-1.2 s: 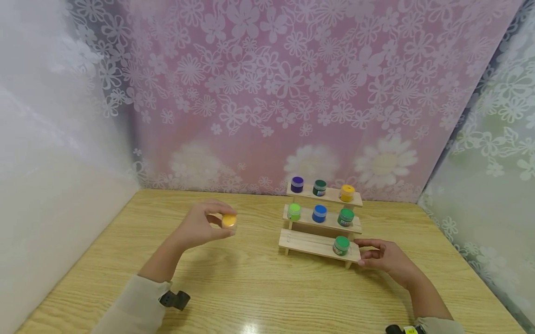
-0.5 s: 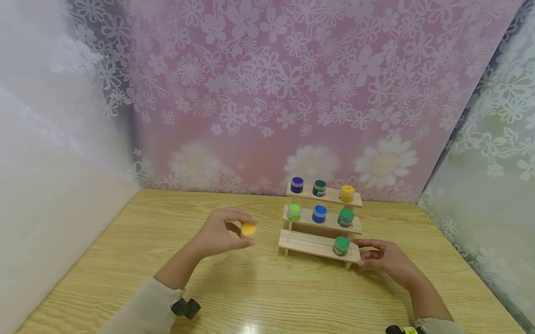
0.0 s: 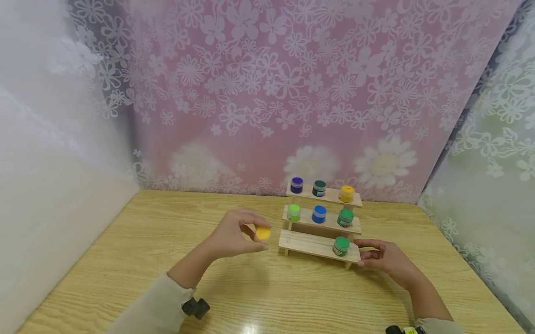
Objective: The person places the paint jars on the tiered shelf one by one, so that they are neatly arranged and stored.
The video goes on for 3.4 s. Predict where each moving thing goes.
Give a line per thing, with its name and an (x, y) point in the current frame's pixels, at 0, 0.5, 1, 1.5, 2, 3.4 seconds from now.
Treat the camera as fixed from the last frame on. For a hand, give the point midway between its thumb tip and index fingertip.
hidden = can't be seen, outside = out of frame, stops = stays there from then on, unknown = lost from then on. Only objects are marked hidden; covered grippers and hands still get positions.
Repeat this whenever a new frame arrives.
small yellow paint jar: (262, 236) (279, 242) (290, 243) (301, 241) (305, 239) (306, 240)
left hand: (275, 237) (292, 243) (304, 245) (311, 242) (315, 240) (299, 242)

